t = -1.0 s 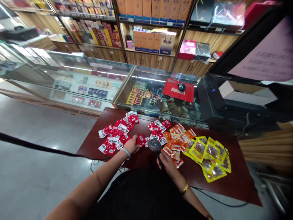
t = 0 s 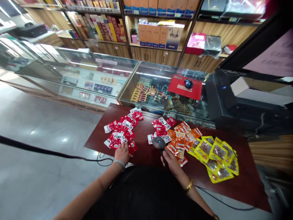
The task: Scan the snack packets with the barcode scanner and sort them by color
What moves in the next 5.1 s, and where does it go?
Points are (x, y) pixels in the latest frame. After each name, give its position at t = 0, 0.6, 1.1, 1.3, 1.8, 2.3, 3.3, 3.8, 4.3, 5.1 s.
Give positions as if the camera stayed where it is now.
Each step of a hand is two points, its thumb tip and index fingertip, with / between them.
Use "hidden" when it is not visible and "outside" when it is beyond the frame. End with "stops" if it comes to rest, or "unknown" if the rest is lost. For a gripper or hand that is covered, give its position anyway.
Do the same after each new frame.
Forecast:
red and white snack packet: (132, 148) (146, 143) (153, 137) hidden hidden hidden hidden hidden hidden hidden
red and white snack packet: (109, 142) (109, 142) (109, 142) (109, 142) (107, 146) (144, 130) (148, 124) (148, 124) hidden hidden
red and white snack packet: hidden hidden hidden hidden hidden (125, 126) (125, 126) (134, 127) (152, 129) hidden
left hand: (131, 155)/(127, 145) (145, 147)/(142, 141) (150, 140)/(148, 135) (134, 139)/(131, 136) (120, 142)/(112, 140) (143, 131)/(142, 130) (126, 131)/(120, 127) (132, 127)/(131, 127) (151, 128)/(150, 128) (140, 115)/(131, 113)
right hand: (163, 152)/(161, 154) (161, 153)/(158, 151) (164, 151)/(161, 152) (161, 151)/(158, 150) (158, 150)/(156, 150) (159, 149)/(157, 147) (158, 149)/(156, 149) (160, 150)/(158, 149) (163, 150)/(161, 151) (165, 153)/(161, 153)

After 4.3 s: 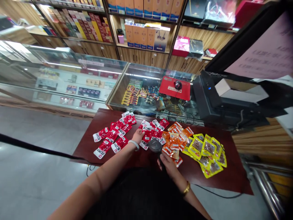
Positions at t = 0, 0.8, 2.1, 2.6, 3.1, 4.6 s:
black handheld barcode scanner: (155, 147) (157, 149) (155, 145) (157, 148) (157, 144) (148, 145)
red and white snack packet: (127, 117) (128, 116) hidden (145, 126) hidden hidden
red and white snack packet: hidden hidden (133, 118) (135, 118) (148, 124) hidden
left hand: (146, 132)/(145, 132) (133, 119)/(124, 117) unknown
right hand: (160, 155)/(157, 155) (162, 157)/(158, 157) (160, 153)/(157, 153) (161, 156)/(159, 153) (162, 152)/(159, 153) (152, 153)/(151, 151)

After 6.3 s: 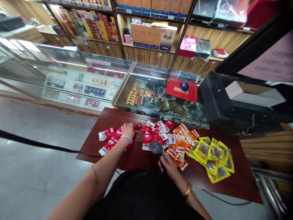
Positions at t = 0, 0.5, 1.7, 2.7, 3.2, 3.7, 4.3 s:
black handheld barcode scanner: (156, 149) (164, 144) (146, 145) (158, 147) (160, 150) (154, 146) (145, 151)
red and white snack packet: (137, 127) (155, 136) hidden hidden hidden hidden hidden
red and white snack packet: (123, 132) (123, 132) (123, 132) (131, 131) (135, 134) (140, 141) hidden
left hand: (136, 130)/(133, 127) (152, 142)/(150, 137) (118, 134)/(116, 131) (136, 133)/(133, 128) (134, 137)/(129, 133) (140, 145)/(136, 140) (127, 145)/(124, 140)
right hand: (161, 156)/(158, 155) (168, 153)/(165, 154) (150, 153)/(149, 155) (162, 155)/(159, 156) (166, 159)/(161, 158) (158, 155)/(155, 157) (148, 160)/(147, 158)

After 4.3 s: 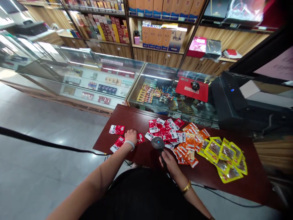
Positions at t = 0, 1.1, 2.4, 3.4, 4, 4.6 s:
red and white snack packet: (117, 130) (117, 130) (117, 130) (150, 132) hidden hidden
red and white snack packet: hidden hidden hidden hidden (142, 131) (129, 123)
left hand: (139, 139)/(136, 134) (134, 140)/(130, 135) (141, 131)/(141, 128) (149, 136)/(149, 133) (142, 132)/(141, 130) (132, 120)/(128, 117)

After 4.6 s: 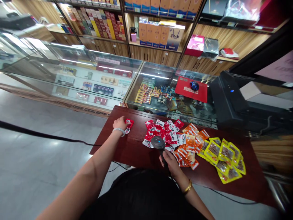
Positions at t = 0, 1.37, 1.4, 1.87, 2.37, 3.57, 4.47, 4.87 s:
black handheld barcode scanner: (158, 144) (162, 145) (162, 145) (154, 144) (145, 140) (155, 139) (152, 133) (148, 138)
red and white snack packet: hidden (150, 148) (150, 148) (139, 140) hidden (122, 132) stops
red and white snack packet: hidden (150, 121) (150, 121) (150, 121) (150, 121) (148, 122) (144, 129) (129, 136)
left hand: (131, 123)/(127, 120) (152, 143)/(151, 141) (151, 142)/(149, 140) (142, 140)/(139, 135) unknown
right hand: (164, 152)/(161, 156) (166, 154)/(164, 154) (166, 154)/(164, 154) (159, 152)/(157, 155) (150, 148)/(150, 150) (159, 146)/(157, 149) (156, 141)/(155, 143) (153, 145)/(152, 145)

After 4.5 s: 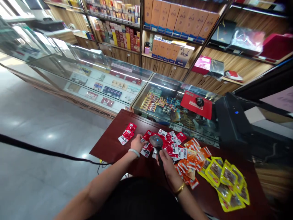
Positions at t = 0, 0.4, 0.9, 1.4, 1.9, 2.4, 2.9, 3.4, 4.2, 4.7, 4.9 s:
black handheld barcode scanner: (156, 142) (151, 147) (161, 150) (153, 150) (158, 152) (165, 153) (159, 147) (156, 151) (164, 152) (153, 150) (156, 152)
red and white snack packet: (146, 137) (131, 141) (129, 144) (129, 144) hidden hidden hidden hidden hidden hidden hidden
red and white snack packet: (147, 150) (147, 150) (149, 148) (145, 146) (136, 141) (133, 141) (133, 141) hidden hidden hidden hidden
red and white snack packet: hidden hidden hidden hidden (155, 139) (157, 139) (147, 147) (133, 138) (141, 133) (141, 133) hidden
red and white snack packet: hidden hidden hidden hidden hidden hidden hidden hidden hidden (144, 145) (134, 137)
left hand: (146, 142)/(142, 139) (132, 144)/(127, 141) (148, 153)/(145, 146) (145, 153)/(140, 149) (137, 146)/(132, 139) (155, 143)/(151, 138) (145, 151)/(143, 146) (134, 142)/(129, 136) unknown
right hand: (160, 151)/(157, 153) (156, 154)/(154, 155) (165, 159)/(163, 164) (158, 159)/(156, 163) (162, 160)/(159, 163) (169, 163)/(165, 162) (163, 157)/(160, 158) (162, 159)/(159, 162) (167, 161)/(164, 164) (158, 159)/(155, 161) (161, 162)/(158, 164)

